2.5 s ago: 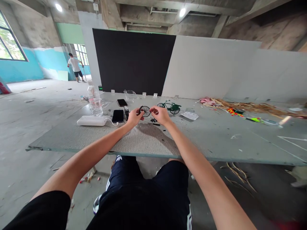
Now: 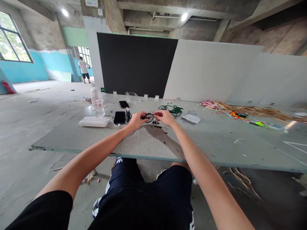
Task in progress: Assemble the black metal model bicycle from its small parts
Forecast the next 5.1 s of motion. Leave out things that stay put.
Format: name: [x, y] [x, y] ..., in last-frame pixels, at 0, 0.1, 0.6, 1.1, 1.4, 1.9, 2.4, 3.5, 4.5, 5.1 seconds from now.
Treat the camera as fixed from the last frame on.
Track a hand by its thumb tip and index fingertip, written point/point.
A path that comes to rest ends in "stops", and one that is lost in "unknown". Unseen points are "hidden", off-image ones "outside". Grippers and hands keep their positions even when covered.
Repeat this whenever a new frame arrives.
left hand: [149, 119]/[148, 115] [149, 118]/[147, 113] [148, 116]/[148, 114] [147, 113]/[149, 111] stops
right hand: [152, 116]/[152, 116] [152, 115]/[153, 115] [152, 118]/[151, 116] [148, 115]/[147, 115] stops

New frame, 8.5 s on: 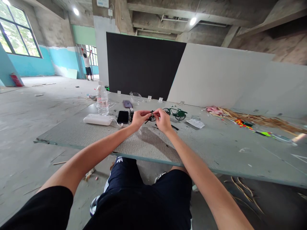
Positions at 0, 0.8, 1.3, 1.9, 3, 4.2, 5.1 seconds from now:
right hand: [154, 113]/[153, 115] [154, 113]/[153, 113] [151, 114]/[152, 109] [149, 116]/[151, 111] [150, 116]/[153, 110] [156, 120]/[155, 117] [159, 114]/[156, 111]

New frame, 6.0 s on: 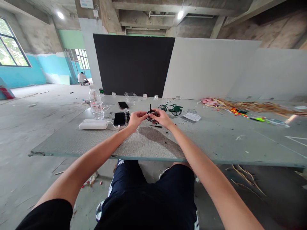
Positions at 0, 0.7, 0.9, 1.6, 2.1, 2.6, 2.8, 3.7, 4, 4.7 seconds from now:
black model front wheel with fork: [152, 116] [157, 120] [158, 120] [160, 114] [158, 115] [159, 113] [161, 111] stops
black model bicycle frame with rear wheel: [128, 116] [128, 116] [128, 116] [143, 113] [143, 114] [145, 114] [145, 112] stops
left hand: [149, 114]/[147, 113] [154, 104]/[151, 102] [141, 101]/[135, 101] [146, 112]/[145, 111] [145, 109]/[144, 106] [147, 116]/[147, 113] [145, 111]/[143, 110] [145, 108]/[144, 112] stops
right hand: [149, 114]/[149, 110] [153, 119]/[155, 119] [153, 119]/[155, 119] [156, 113]/[157, 111] [154, 115]/[153, 112] [156, 111]/[157, 109] [159, 108]/[160, 107] [157, 111]/[158, 108] stops

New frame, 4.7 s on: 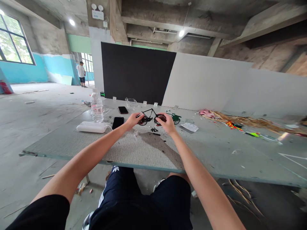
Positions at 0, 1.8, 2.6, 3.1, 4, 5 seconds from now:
black model front wheel with fork: [160, 119] [150, 126] [150, 127] [146, 125] [148, 126] [150, 127]
black model bicycle frame with rear wheel: [146, 118] [139, 124] [140, 125] [135, 123] [138, 124] [141, 125]
left hand: [145, 114]/[144, 119] [141, 121]/[139, 122] [144, 121]/[144, 121] [140, 118]/[140, 120] [142, 120]/[141, 121] [143, 121]/[144, 122]
right hand: [156, 118]/[157, 116] [150, 122]/[148, 122] [149, 119]/[148, 120] [163, 127]/[162, 128] [157, 124]/[156, 122] [148, 118]/[148, 116]

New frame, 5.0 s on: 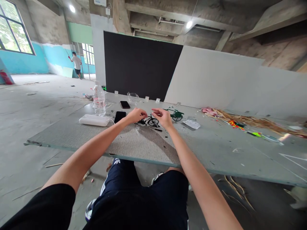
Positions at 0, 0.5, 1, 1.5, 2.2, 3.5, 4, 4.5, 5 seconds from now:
right hand: [151, 113]/[151, 112] [152, 113]/[150, 113] [152, 114]/[150, 113] [152, 113]/[150, 113] [152, 114]/[151, 114] [150, 128]/[149, 111] [149, 128]/[148, 116] [151, 124]/[150, 119] [152, 121]/[150, 117]

